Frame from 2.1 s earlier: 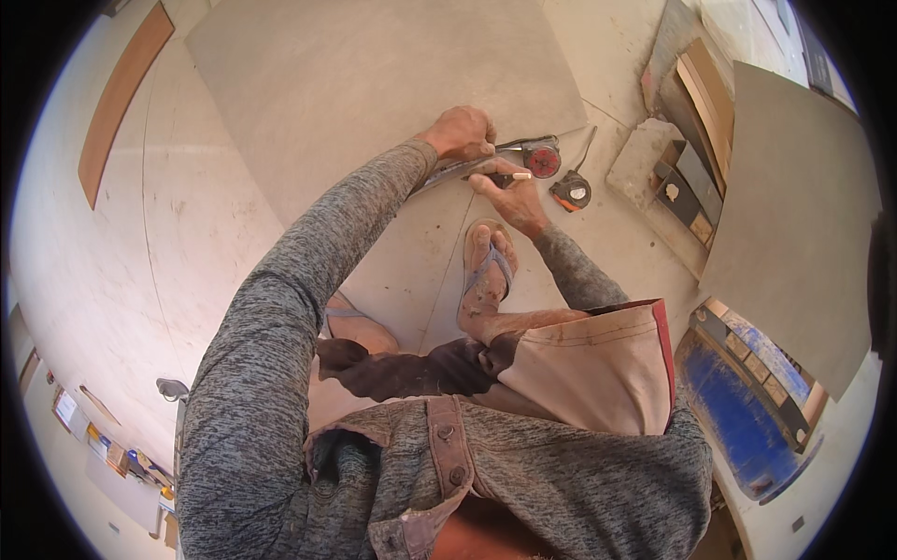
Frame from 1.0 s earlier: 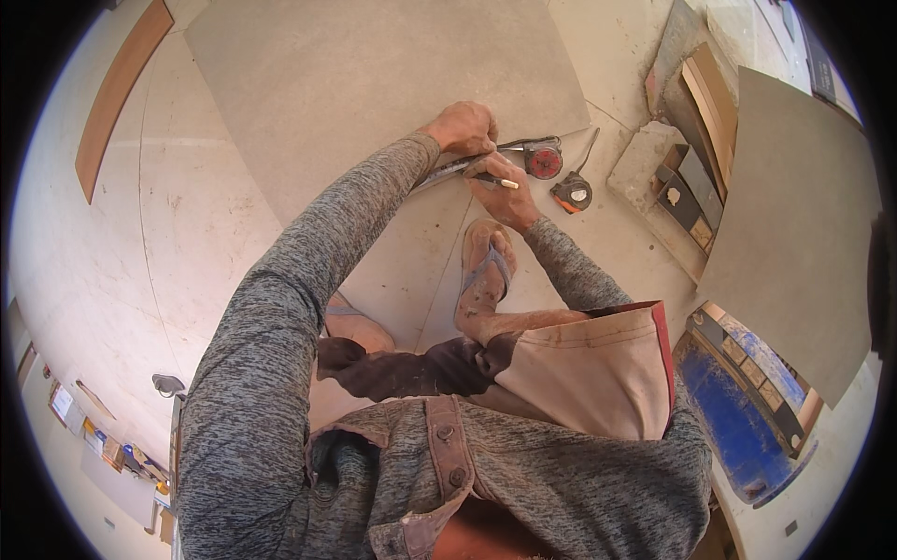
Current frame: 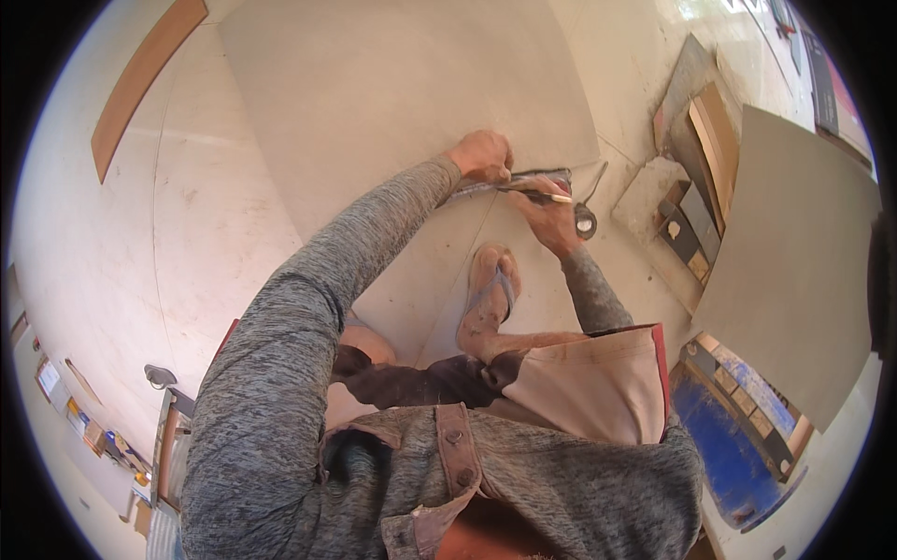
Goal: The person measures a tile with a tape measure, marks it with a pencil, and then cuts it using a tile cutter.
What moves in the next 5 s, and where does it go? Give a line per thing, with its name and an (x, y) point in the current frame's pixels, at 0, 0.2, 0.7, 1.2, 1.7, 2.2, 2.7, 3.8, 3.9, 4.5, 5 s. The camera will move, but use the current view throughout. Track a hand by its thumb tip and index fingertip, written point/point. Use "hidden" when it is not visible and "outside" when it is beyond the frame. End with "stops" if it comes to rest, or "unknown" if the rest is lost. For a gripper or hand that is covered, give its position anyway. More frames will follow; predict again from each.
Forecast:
red tape measure with black strap: (558, 186) (550, 192) (552, 177) outside outside outside outside outside outside outside outside
black pencil with white end: (544, 196) (580, 205) (566, 170) outside outside hidden hidden outside outside outside outside
left hand: (504, 178)/(503, 171) (507, 178)/(504, 169) (497, 175)/(497, 166) (318, 8)/(323, 5) (225, 26)/(224, 21) (225, 25)/(223, 18) (228, 22)/(227, 18) outside stops
right hand: (516, 196)/(517, 188) (551, 190)/(560, 174) (549, 194)/(558, 155) (532, 10)/outside outside outside outside outside outside outside outside

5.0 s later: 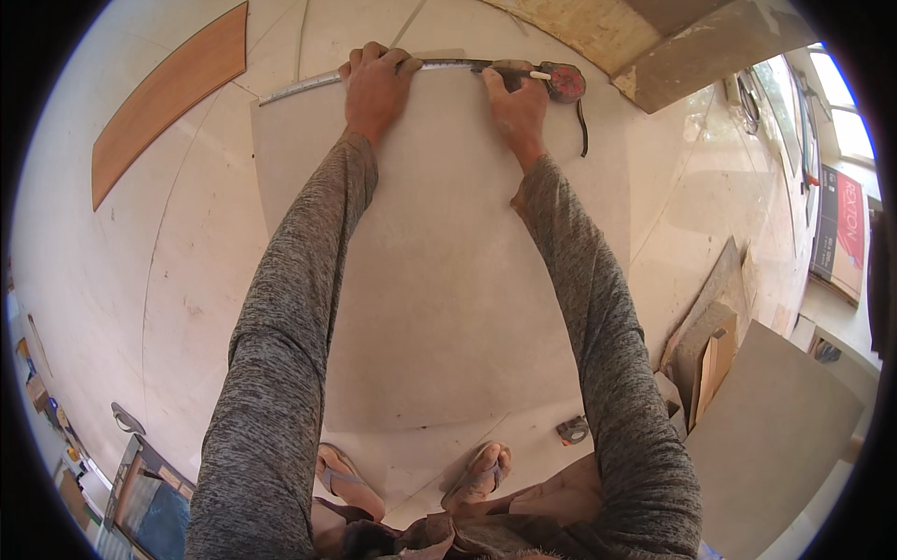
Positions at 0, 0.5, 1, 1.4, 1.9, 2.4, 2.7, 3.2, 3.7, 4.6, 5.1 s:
large grey square tile: (448, 241) (448, 241) (448, 241) (448, 241) (448, 241) (448, 241) (448, 241) (448, 241) (458, 230) (457, 239) (473, 247)
red tape measure with black strap: (565, 83) (563, 80) (565, 81) (562, 81) (551, 77) (543, 179) (533, 274) (347, 345) (309, 315) (302, 313) (311, 318)
black pencil with white end: (519, 71) (516, 72) (518, 73) (513, 72) (554, 82) (552, 191) (538, 294) (585, 278) (617, 273) (628, 271) (637, 270)
left hand: (416, 64)/(408, 59) (417, 62)/(408, 57) (417, 61)/(408, 57) (415, 61)/(406, 57) (420, 67)/(415, 64) (455, 155)/(453, 138) (421, 299)/(388, 231) (359, 322)/(359, 316) (302, 291)/(309, 302) (290, 293)/(298, 294) (301, 294)/(316, 300)
right hand: (490, 71)/(496, 69) (489, 70)/(497, 69) (489, 72)/(499, 68) (486, 71)/(495, 68) (540, 86)/(546, 65) (526, 193)/(551, 164) (496, 288)/(530, 259) (579, 287)/(582, 269) (614, 277)/(618, 264) (630, 272)/(627, 267) (633, 277)/(634, 268)

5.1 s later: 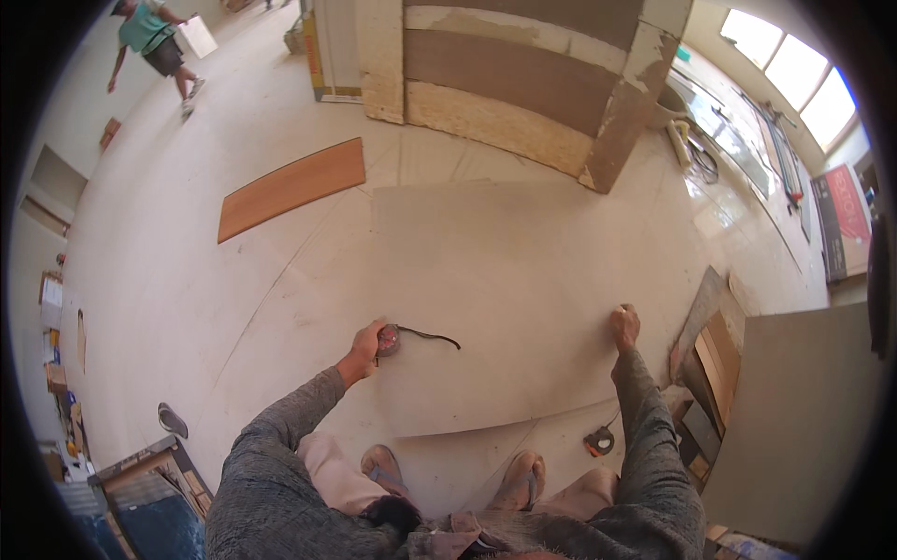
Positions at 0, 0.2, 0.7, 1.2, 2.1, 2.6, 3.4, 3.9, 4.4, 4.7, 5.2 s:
large grey square tile: (498, 308) (485, 311) (463, 305) (485, 361) (781, 310) (782, 209) (819, 211) (817, 194) (808, 171) (810, 178) (821, 187)
red tape measure with black strap: (387, 339) (375, 342) (350, 327) (271, 331) outside outside (745, 32) (742, 51) (753, 51) (768, 70) (790, 96)
black pencil with white end: (619, 308) (612, 308) (609, 296) (669, 371) (842, 421) (862, 314) (860, 264) (869, 255) (858, 252) stops
left hand: (384, 318)/(392, 328) (374, 318)/(381, 329) (348, 299)/(355, 311) (273, 291)/(280, 315) outside outside/(634, 5) (737, 22)/(741, 48) (741, 45)/(740, 62) (754, 47)/(749, 58) (768, 67)/(766, 75) (787, 92)/(788, 98)
right hand: (616, 311)/(620, 310) (609, 307)/(609, 311) (601, 296)/(599, 307) (662, 374)/(657, 388) (845, 420)/(833, 432) (864, 309)/(856, 323) (862, 270)/(860, 281) (872, 254)/(867, 262) (860, 248)/(856, 260) (856, 253)/(852, 263) (857, 246)/(854, 254)

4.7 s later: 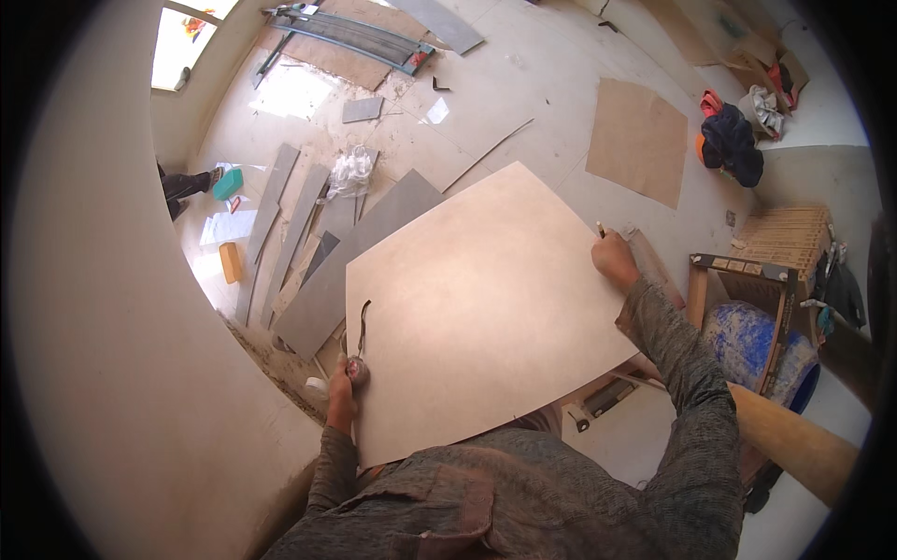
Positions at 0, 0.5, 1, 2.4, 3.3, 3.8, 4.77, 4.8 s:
large grey square tile: (479, 308) (472, 192) (411, 112) (318, 67) (276, 69) (279, 73) (303, 75) (303, 75)
red tape measure with black strap: (357, 371) (346, 278) (303, 208) (248, 152) (219, 142) (235, 134) (273, 132) (274, 132)
black pencil with white end: (601, 231) (587, 110) (508, 41) (368, 3) (310, 17) (312, 27) (336, 38) (336, 38)
left hand: (342, 353)/(357, 359) (330, 261)/(346, 270) (290, 194)/(301, 202) (240, 144)/(250, 152) (211, 136)/(220, 142) (228, 130)/(235, 132) (266, 132)/(270, 132) (266, 132)/(271, 132)
right hand: (600, 237)/(605, 237) (587, 123)/(592, 129) (510, 52)/(519, 59) (375, 11)/(382, 15) (315, 22)/(321, 24) (318, 32)/(323, 33) (342, 40)/(345, 38) (342, 40)/(345, 38)

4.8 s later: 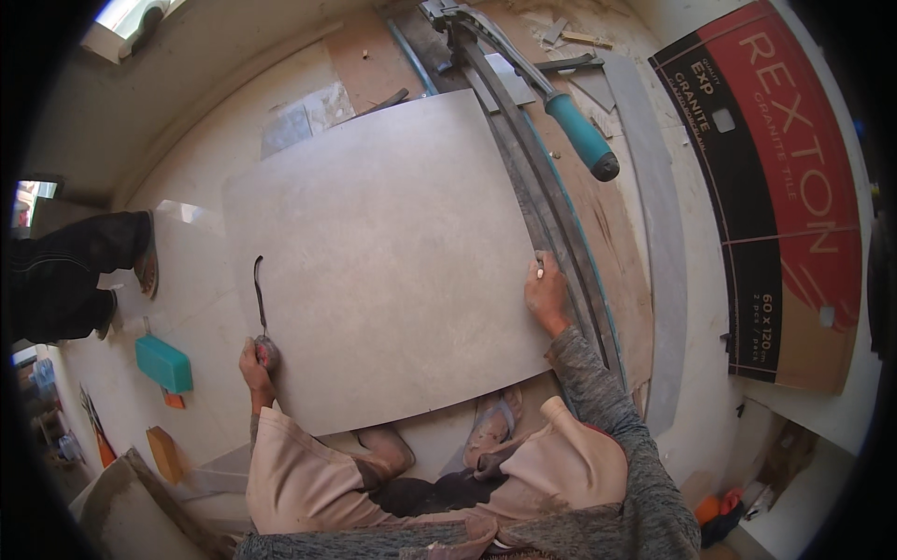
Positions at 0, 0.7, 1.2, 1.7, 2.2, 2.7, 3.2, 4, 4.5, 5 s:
black pencil with white end: (540, 269) (531, 288) (466, 274) (428, 258) stops
small grey tile offcut: (502, 81) (502, 81) (502, 81) (502, 81) (521, 91) (615, 165) (615, 177) stops
tile cutter lever with teal grip: (575, 126) (575, 126) (575, 126) (575, 126) (575, 126) (575, 126) (562, 163) (677, 270) (686, 437) (659, 512)
right hand: (534, 262)/(539, 253) (537, 275)/(542, 256) (487, 277)/(478, 258) (572, 146)/(574, 151) (563, 95)/(561, 99) (645, 176)/(644, 181) (549, 160)/(561, 154) (650, 253)/(668, 248) (673, 447)/(690, 437) (651, 526)/(662, 514)

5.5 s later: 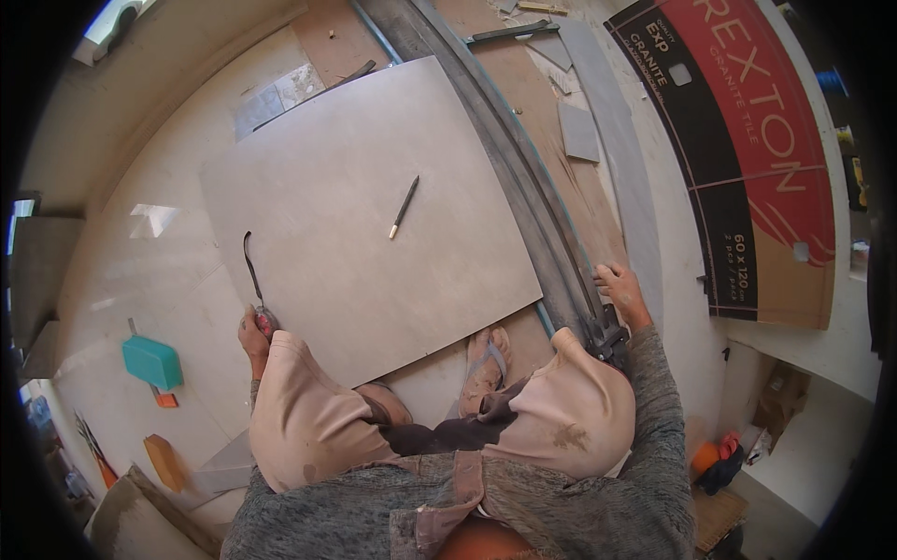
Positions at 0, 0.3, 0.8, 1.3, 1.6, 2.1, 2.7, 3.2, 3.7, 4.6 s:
large grey square tile: (370, 214) (366, 219) (361, 226) (360, 225) (361, 230) (350, 223) (349, 216) (357, 221) (365, 232) (368, 226)
red tape measure with black strap: (265, 322) (267, 321) (271, 315) (281, 302) (280, 297) (279, 289) (277, 281) (274, 279) (273, 279) (282, 280)
left hand: (246, 305)/(257, 320) (249, 304)/(260, 318) (254, 300)/(266, 311) (264, 287)/(278, 296) (262, 288)/(273, 292) (263, 280)/(274, 283) (261, 273)/(271, 278) (260, 271)/(269, 270) (259, 270)/(269, 272) (267, 268)/(278, 275)
right hand: (601, 267)/(595, 269) (557, 227)/(550, 231) (533, 242)/(541, 235) (534, 230)/(547, 226) (529, 222)/(543, 218) (510, 197)/(522, 192) (507, 182)/(521, 174) (508, 177)/(520, 170) (501, 183)/(512, 176) (512, 174)/(525, 167)

